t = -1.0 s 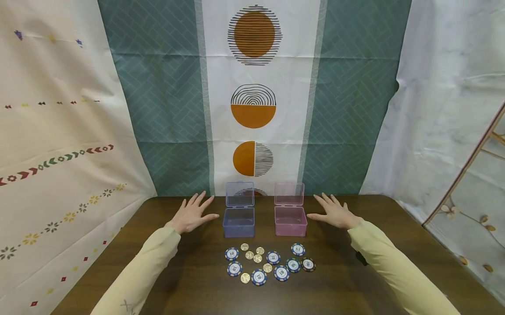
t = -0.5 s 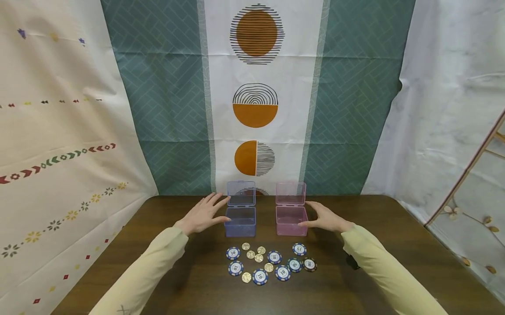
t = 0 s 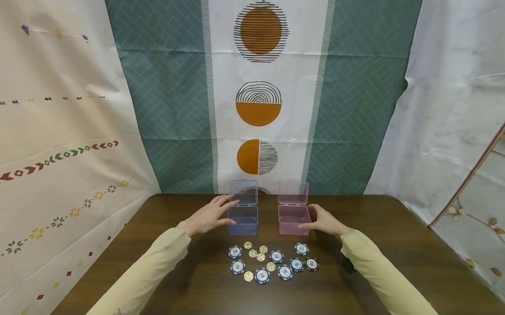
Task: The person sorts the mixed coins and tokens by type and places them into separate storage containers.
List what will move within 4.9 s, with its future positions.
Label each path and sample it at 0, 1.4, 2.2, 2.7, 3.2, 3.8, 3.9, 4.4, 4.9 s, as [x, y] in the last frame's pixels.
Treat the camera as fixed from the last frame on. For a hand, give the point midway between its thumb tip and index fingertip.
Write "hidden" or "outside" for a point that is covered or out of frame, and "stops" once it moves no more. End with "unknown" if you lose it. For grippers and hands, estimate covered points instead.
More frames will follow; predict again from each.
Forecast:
blue and white poker chip: [235, 252] [236, 252] [236, 252] [236, 252] [236, 251] [243, 240] [245, 237] [254, 224] [260, 214]
left hand: [234, 213] [234, 253] [235, 254] [235, 254] [233, 252] [240, 242] [243, 239] [252, 226] [259, 217]

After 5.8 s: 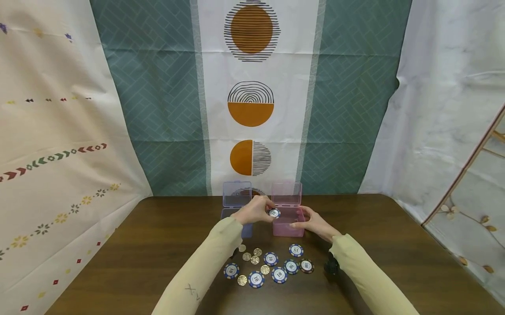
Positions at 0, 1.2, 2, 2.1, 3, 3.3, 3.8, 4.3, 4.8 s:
blue and white poker chip: [275, 214] hidden [284, 222] stops
left hand: [273, 215] [281, 213] [265, 220] [262, 221] [249, 245] [243, 255] [231, 266] [230, 269] [232, 270]

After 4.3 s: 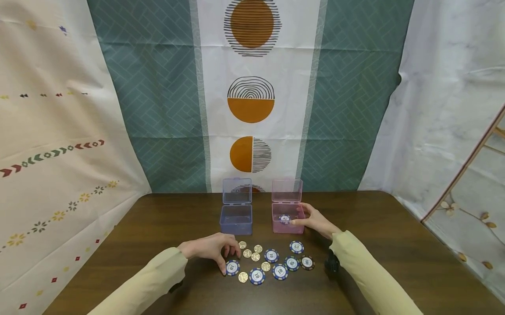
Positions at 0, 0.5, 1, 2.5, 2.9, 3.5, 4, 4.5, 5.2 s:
blue and white poker chip: [232, 268] [234, 266] [235, 265] [247, 239] [254, 230] [263, 218] [269, 211] [276, 207] [280, 209]
left hand: [230, 266] [232, 267] [233, 266] [245, 240] [252, 232] [261, 219] [267, 212] [273, 208] [279, 210]

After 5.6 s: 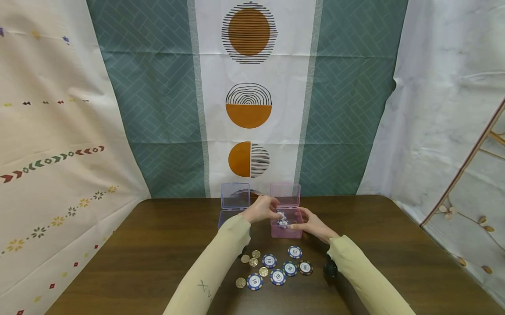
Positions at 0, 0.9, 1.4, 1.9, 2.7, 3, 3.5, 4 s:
blue and white poker chip: [281, 215] [278, 230] stops
left hand: [279, 212] [275, 222] [273, 234] [269, 247] [267, 258] [268, 260] stops

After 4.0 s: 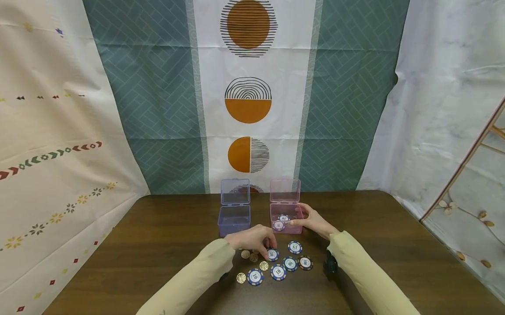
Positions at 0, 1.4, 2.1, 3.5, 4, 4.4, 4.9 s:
blue and white poker chip: [272, 255] [275, 247] [277, 226] [283, 206] [285, 206] [291, 216] [291, 216]
left hand: [271, 255] [274, 249] [275, 228] [282, 208] [284, 207] [284, 203] [276, 215]

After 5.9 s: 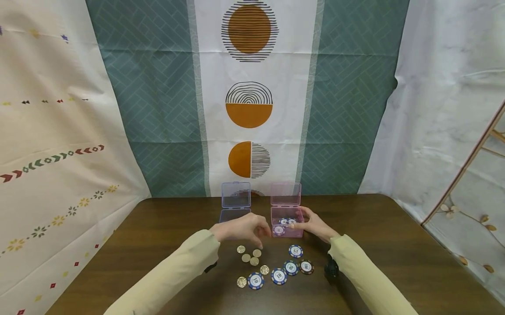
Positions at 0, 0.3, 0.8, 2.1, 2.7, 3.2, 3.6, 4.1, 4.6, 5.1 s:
blue and white poker chip: [256, 281] [256, 281] [256, 281] [257, 280] [259, 279] [264, 265] [267, 250] [271, 238] [274, 228] [275, 222]
left hand: [264, 244] [262, 252] [257, 270] [256, 280] [258, 280] [262, 267] [265, 252] [269, 240] [272, 229] [274, 224]

